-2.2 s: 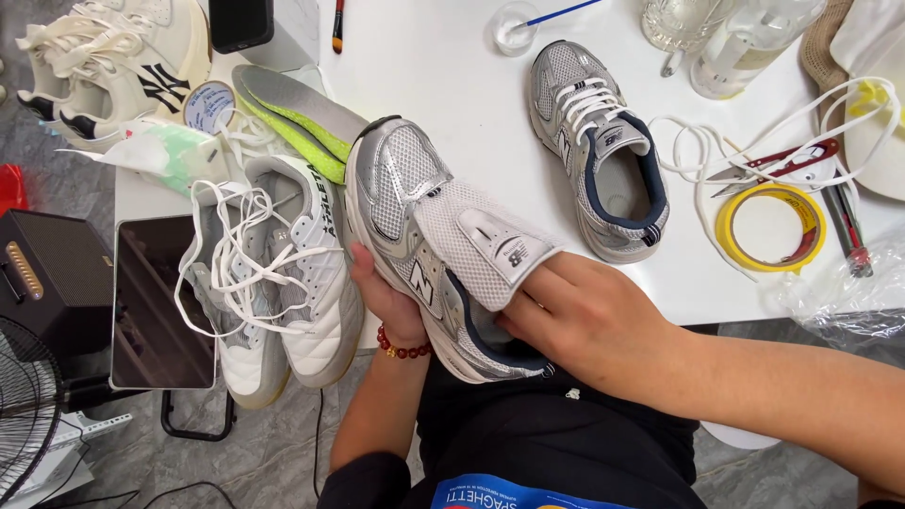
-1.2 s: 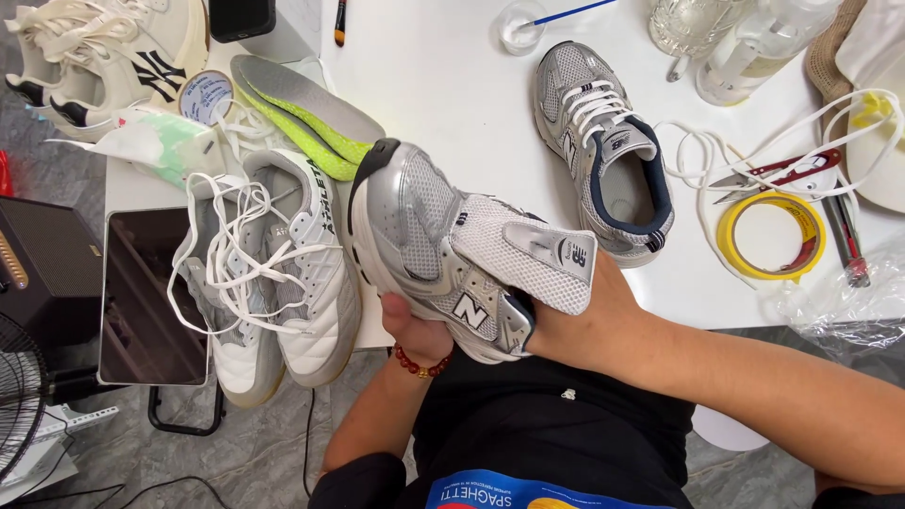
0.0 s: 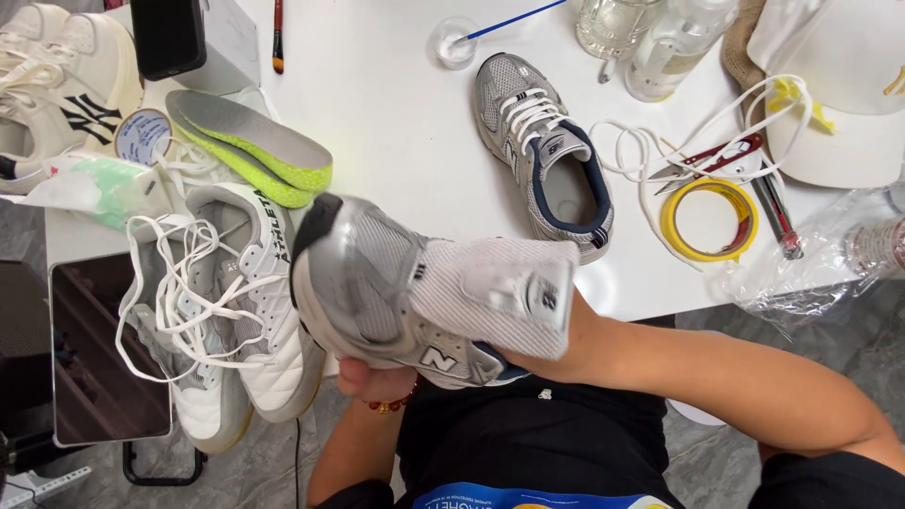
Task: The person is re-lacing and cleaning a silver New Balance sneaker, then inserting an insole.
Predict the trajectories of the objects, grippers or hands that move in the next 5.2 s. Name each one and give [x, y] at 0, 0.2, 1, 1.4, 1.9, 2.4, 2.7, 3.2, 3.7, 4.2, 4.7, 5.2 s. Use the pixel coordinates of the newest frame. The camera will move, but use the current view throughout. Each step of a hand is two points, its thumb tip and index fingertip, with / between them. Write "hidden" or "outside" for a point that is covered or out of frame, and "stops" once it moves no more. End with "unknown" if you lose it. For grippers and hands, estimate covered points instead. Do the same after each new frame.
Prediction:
unlaced silver New Balance sneaker: [417, 297] [436, 304] [438, 290] [439, 295] [455, 284] [456, 282] [460, 286] [460, 273] [411, 262] [416, 264] [423, 253] [418, 266]
left hand: [336, 358]/[371, 258] [377, 374]/[367, 240] [374, 341]/[404, 268] [385, 351]/[403, 271] [381, 325]/[410, 265] [376, 319]/[415, 266] [380, 313]/[427, 262] [386, 261]/[438, 228] [336, 212]/[384, 190] [338, 225]/[386, 197] [357, 252]/[413, 225] [339, 279]/[433, 244]
right hand: [473, 336]/[451, 290] [463, 332]/[439, 300] [490, 309]/[475, 277] [545, 356]/[532, 333] [547, 365]/[534, 343] [549, 361]/[537, 341] [482, 316]/[472, 293] [458, 306]/[454, 286] [470, 308]/[419, 271] [461, 316]/[466, 296] [441, 283]/[440, 249] [484, 343]/[456, 330]

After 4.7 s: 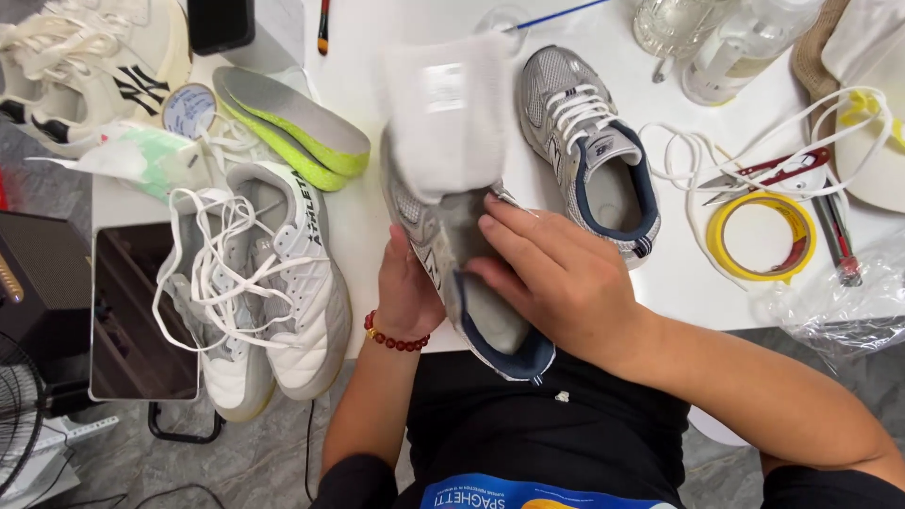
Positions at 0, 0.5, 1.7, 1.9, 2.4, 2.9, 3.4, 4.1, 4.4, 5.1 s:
unlaced silver New Balance sneaker: [460, 233] [455, 245] [513, 259] [502, 240] [521, 232] [524, 234] [539, 244] [531, 303] [533, 300] [485, 282]
left hand: [390, 225]/[448, 204] [371, 250]/[468, 226] [450, 252]/[481, 201] [441, 240]/[475, 195] [469, 243]/[473, 180] [461, 268]/[486, 202] [501, 277]/[511, 287] [484, 358]/[487, 245] [487, 344]/[478, 230] [415, 300]/[459, 245]
right hand: [479, 265]/[484, 229] [518, 331]/[491, 314] [529, 345]/[490, 316] [532, 337]/[500, 295] [525, 308]/[506, 260] [581, 321]/[566, 291] [544, 271]/[522, 251] [539, 316]/[514, 293] [523, 314]/[502, 287] [578, 391]/[574, 381]

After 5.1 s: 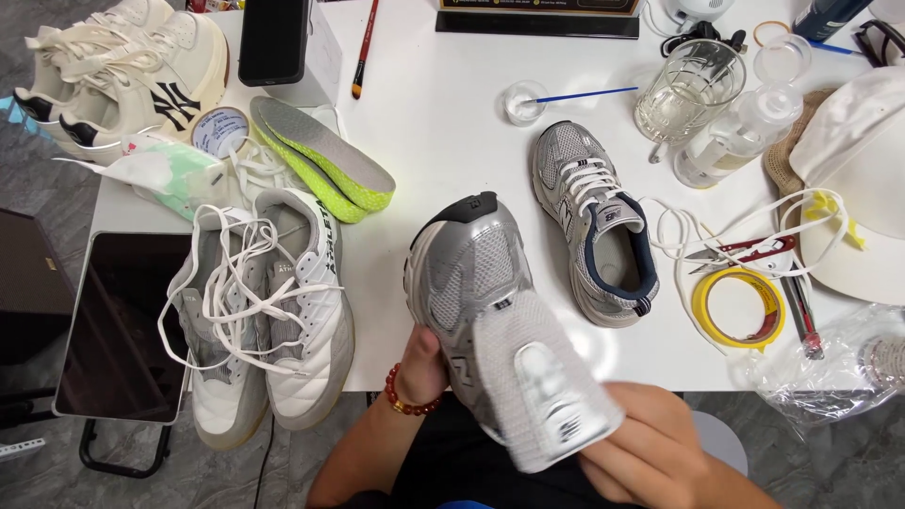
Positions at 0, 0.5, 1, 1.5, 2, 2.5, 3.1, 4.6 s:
unlaced silver New Balance sneaker: [498, 322] [517, 372] [513, 364] [523, 305] [528, 327] [522, 325] [529, 320] [501, 272]
left hand: [430, 336]/[471, 288] [447, 354]/[512, 323] [446, 352]/[506, 321] [469, 337]/[494, 298] [472, 350]/[508, 310] [464, 348]/[504, 313] [471, 351]/[504, 310] [492, 292]/[443, 222]
right hand: [581, 429]/[582, 416] [576, 411]/[540, 318] [597, 416]/[566, 342] [617, 382]/[543, 308] [672, 336]/[562, 291] [641, 334]/[541, 308] [649, 319]/[553, 304] [602, 313]/[537, 276]

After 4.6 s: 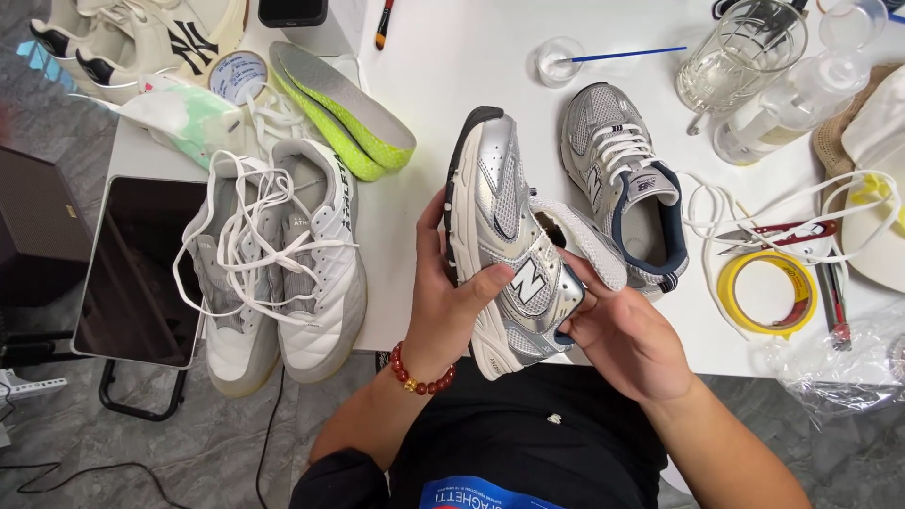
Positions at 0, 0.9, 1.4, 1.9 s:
unlaced silver New Balance sneaker: [516, 247] [507, 261] [504, 258] [526, 307]
left hand: [507, 268]/[456, 191] [483, 313]/[469, 227] [461, 293]/[489, 245] [473, 268]/[498, 243]
right hand: [622, 296]/[553, 253] [549, 307]/[567, 248] [554, 308]/[544, 266] [565, 355]/[581, 290]

